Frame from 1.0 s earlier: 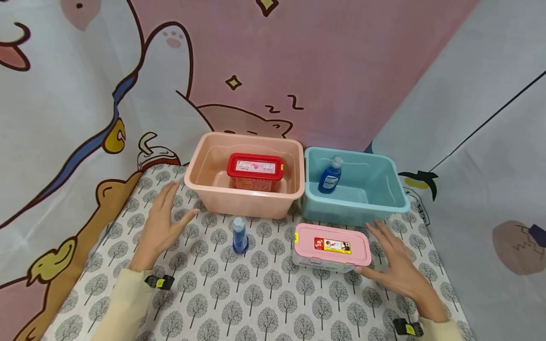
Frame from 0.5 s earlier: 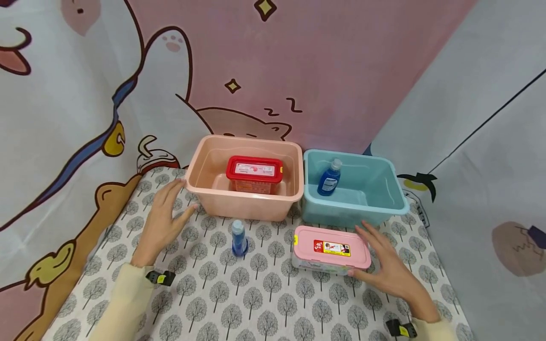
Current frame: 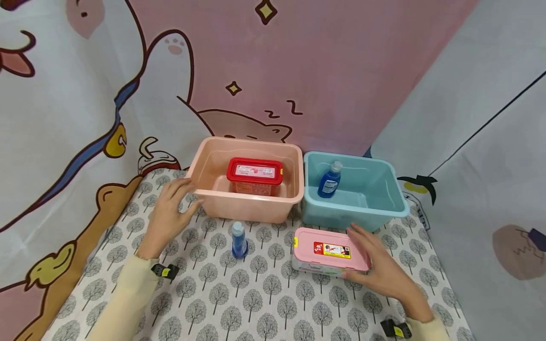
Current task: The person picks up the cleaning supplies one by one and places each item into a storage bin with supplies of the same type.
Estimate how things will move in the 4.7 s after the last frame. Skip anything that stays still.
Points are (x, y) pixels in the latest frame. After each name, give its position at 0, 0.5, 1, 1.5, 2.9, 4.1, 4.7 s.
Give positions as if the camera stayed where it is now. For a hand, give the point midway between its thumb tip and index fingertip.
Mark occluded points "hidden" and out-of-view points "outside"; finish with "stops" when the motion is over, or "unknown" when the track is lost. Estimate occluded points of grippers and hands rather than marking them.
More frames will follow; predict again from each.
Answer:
detergent box with pink lid: (331, 253) (331, 253) (331, 253) (331, 253) (326, 254) (320, 252) (315, 247)
right hand: (350, 253) (344, 252) (341, 251) (341, 253) (337, 254) (330, 254) (326, 249)

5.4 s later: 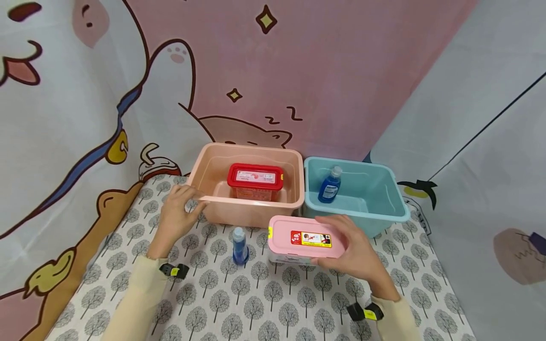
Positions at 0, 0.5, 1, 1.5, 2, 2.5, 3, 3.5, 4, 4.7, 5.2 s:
detergent box with pink lid: (309, 242) (305, 237) (304, 231) (303, 226) (303, 220) (304, 213) (303, 202) (297, 193) (291, 186) (280, 180) (271, 174)
right hand: (321, 241) (318, 236) (316, 231) (316, 227) (317, 221) (318, 212) (315, 200) (310, 189) (304, 183) (292, 174) (283, 167)

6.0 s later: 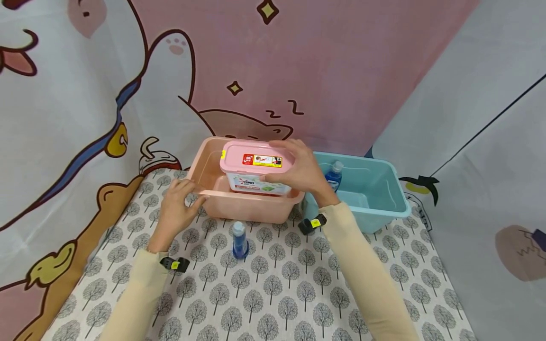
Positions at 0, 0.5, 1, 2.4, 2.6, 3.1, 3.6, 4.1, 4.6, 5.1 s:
detergent box with pink lid: (260, 169) (257, 171) (254, 173) (248, 177) (253, 188) stops
right hand: (270, 160) (267, 163) (262, 166) (257, 172) (258, 161) (262, 161) (263, 164) (262, 173) (258, 184) (253, 192)

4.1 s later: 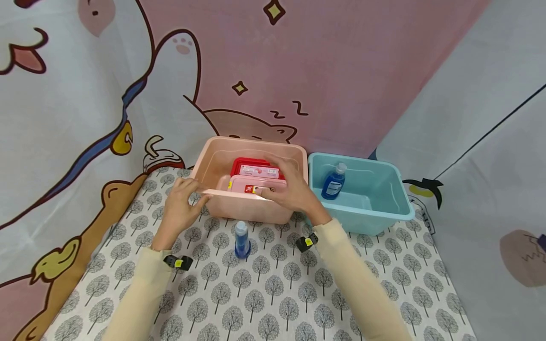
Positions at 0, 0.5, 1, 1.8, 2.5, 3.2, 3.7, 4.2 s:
right hand: (266, 173) (261, 183) (256, 192) (253, 206) (249, 218) (244, 229) (242, 234) (242, 234)

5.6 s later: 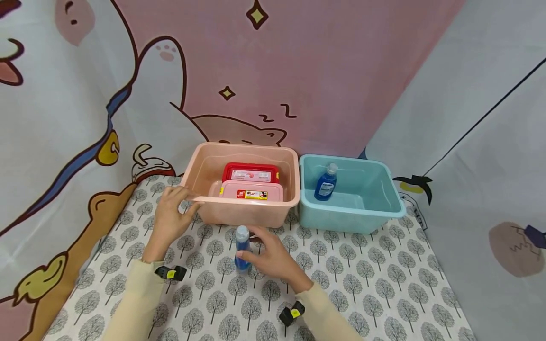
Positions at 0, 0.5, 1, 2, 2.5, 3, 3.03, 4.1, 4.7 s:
blue liquid bottle with clear cap: (242, 249) (248, 244) (252, 239) (269, 227) (282, 222) (296, 216) (297, 215) (314, 205) (318, 202)
right hand: (242, 241) (248, 238) (254, 232) (276, 218) (289, 213) (304, 207) (305, 207) (323, 195) (327, 190)

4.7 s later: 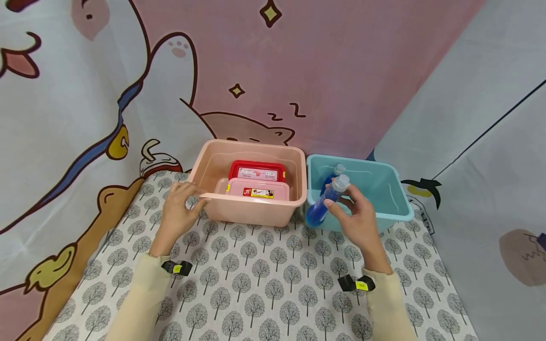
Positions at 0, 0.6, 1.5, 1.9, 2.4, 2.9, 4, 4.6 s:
blue liquid bottle with clear cap: (327, 202) (336, 194) (341, 186) (344, 183) stops
right hand: (335, 191) (344, 186) (350, 176) (353, 173) stops

